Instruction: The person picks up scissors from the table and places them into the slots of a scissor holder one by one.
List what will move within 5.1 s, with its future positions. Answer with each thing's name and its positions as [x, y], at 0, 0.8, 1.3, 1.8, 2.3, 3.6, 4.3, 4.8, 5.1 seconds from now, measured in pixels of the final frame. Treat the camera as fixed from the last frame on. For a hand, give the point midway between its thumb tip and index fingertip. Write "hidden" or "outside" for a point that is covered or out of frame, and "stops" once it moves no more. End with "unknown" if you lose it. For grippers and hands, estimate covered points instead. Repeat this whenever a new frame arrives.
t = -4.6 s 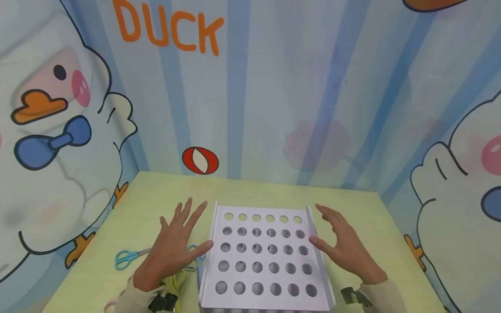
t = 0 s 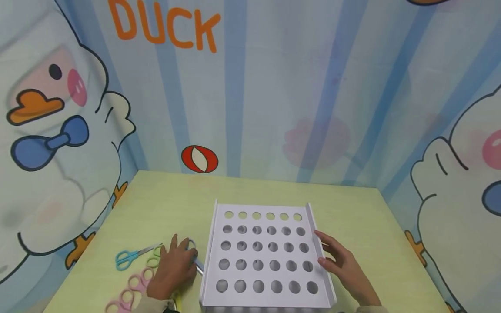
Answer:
light blue scissors: [194, 258] [191, 254] [189, 251] [186, 253] [181, 248] [178, 235] [182, 233] [201, 248] [203, 253]
left hand: [199, 252] [196, 248] [195, 244] [188, 247] [185, 241] [188, 228] [193, 228] [209, 240] [211, 248]

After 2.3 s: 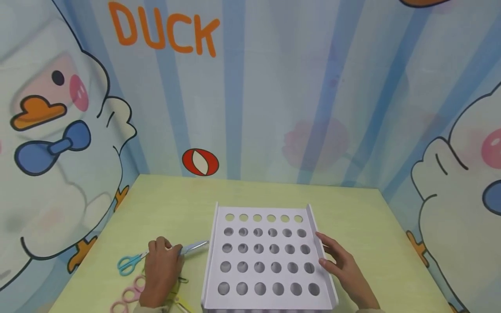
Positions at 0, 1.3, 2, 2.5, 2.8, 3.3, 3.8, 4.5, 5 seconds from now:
light blue scissors: [182, 250] [180, 237] [184, 236] [203, 251] [205, 255] [212, 264] [218, 274] [224, 285] [224, 285]
left hand: [187, 244] [190, 230] [195, 231] [211, 243] [213, 250] [216, 259] [221, 270] [226, 262] [220, 256]

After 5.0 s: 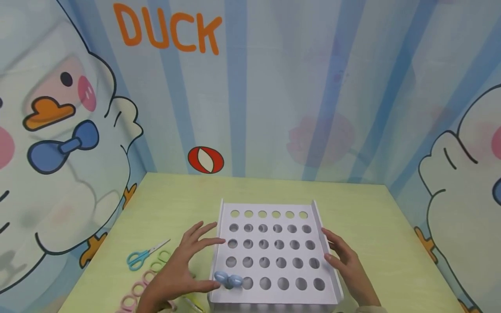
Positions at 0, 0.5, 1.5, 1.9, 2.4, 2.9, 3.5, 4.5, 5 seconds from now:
yellow scissors: [187, 297] [187, 297] [187, 297] [187, 297] [187, 297] [187, 297] [185, 289] stops
left hand: [225, 252] [217, 244] [200, 231] [194, 243] [195, 256] [193, 267] [191, 277] [186, 281] [186, 280]

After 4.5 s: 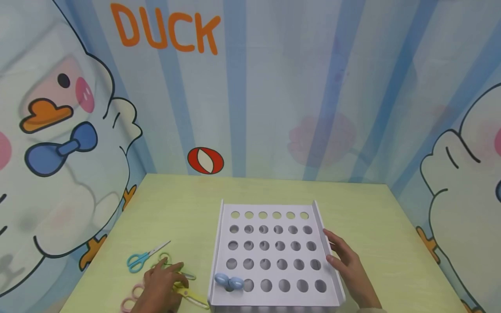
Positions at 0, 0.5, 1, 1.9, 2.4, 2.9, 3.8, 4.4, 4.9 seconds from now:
yellow scissors: [184, 292] [184, 290] [183, 290] [183, 280] [181, 269] [177, 254] [222, 248] [230, 254] [232, 259]
left hand: [186, 283] [186, 282] [188, 282] [189, 273] [191, 260] [187, 243] [225, 241] [231, 248] [215, 235]

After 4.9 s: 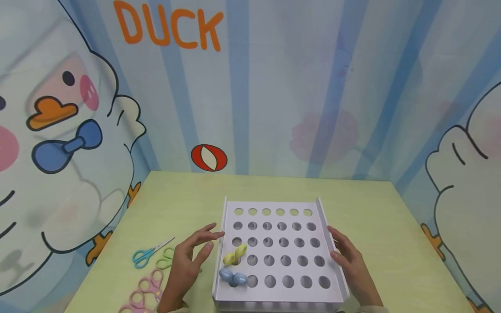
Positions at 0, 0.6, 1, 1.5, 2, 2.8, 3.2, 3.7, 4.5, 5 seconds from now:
light green scissors: [175, 263] [175, 263] [175, 263] [175, 263] [175, 263] [178, 261] [180, 263] [188, 261] [192, 273] [194, 272]
left hand: [219, 232] [203, 232] [190, 232] [187, 232] [182, 247] [184, 252] [186, 254] [192, 253] [191, 256] [199, 263]

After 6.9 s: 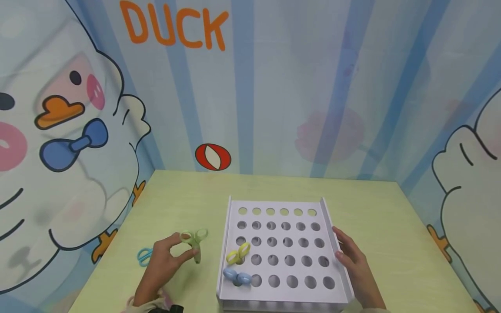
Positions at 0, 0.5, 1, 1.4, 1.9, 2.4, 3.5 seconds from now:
light green scissors: [195, 243] [199, 228] [225, 220] [236, 228] [239, 230] [239, 231] [239, 241]
left hand: [200, 238] [204, 225] [229, 217] [237, 224] [240, 226] [241, 229] [239, 233]

